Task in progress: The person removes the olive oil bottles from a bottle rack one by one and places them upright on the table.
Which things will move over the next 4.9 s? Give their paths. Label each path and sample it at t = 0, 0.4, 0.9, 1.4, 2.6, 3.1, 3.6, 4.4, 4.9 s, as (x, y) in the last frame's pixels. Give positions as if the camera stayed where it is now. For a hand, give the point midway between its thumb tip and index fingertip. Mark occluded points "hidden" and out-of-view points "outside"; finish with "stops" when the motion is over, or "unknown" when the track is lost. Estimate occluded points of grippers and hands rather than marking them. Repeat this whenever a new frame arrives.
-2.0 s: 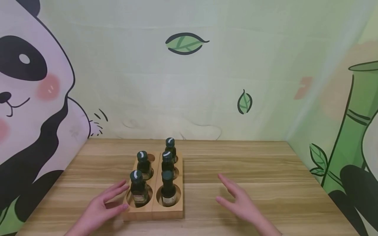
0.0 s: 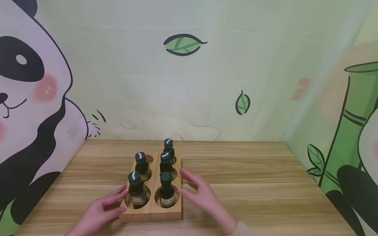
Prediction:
small dark olive oil bottle with white label: (167, 189) (167, 189) (167, 189) (166, 189) (177, 174) (197, 166) (207, 162) stops
right hand: (178, 174) (173, 172) (167, 172) (163, 172) (177, 156) (196, 149) (204, 146) stops

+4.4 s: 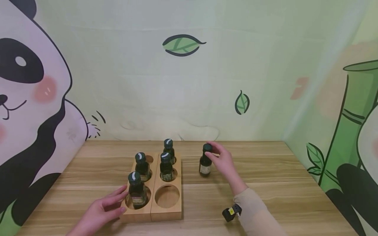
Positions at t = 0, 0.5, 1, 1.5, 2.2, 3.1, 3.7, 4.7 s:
right hand: (203, 145) (203, 145) (203, 145) (209, 148) (210, 153) (190, 160) (174, 160) (164, 153)

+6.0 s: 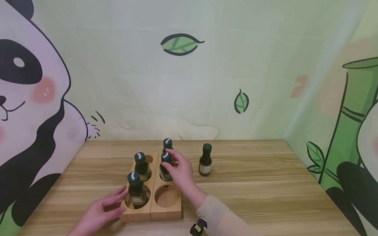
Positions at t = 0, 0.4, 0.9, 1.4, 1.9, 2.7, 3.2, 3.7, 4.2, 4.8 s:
small dark olive oil bottle with yellowish label: (166, 167) (170, 164) (178, 158) (194, 164) (211, 167) (222, 164) (221, 162) stops
right hand: (164, 153) (169, 149) (178, 143) (192, 148) (209, 151) (218, 149) (217, 147) (217, 146) stops

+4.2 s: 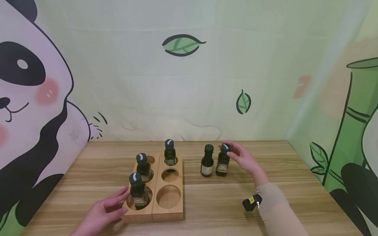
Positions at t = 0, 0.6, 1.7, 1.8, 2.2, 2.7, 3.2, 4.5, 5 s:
right hand: (219, 145) (221, 144) (230, 147) (230, 147) (229, 147) (222, 151) (211, 156) (182, 155) (174, 148)

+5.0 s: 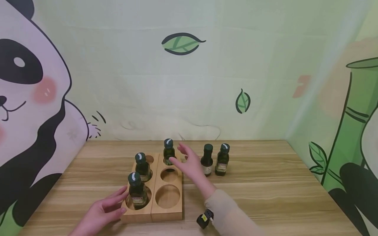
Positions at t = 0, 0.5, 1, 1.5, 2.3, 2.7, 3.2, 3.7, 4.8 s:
small dark olive oil bottle with yellowish label: (169, 152) (169, 152) (169, 152) (169, 152) (169, 152) (169, 150) (177, 150) (186, 157) (218, 171)
right hand: (174, 147) (169, 142) (167, 141) (166, 141) (167, 140) (169, 136) (176, 136) (184, 142) (215, 154)

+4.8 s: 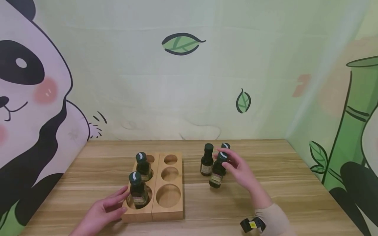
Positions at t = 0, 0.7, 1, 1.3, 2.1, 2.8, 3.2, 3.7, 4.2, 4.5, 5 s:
small dark olive oil bottle with yellowish label: (219, 170) (237, 167) (238, 164) (238, 163) (238, 161) stops
right hand: (215, 153) (232, 150) (233, 148) (233, 148) (233, 145) (234, 144) (234, 143) (238, 143) (245, 147) (248, 149) (245, 150)

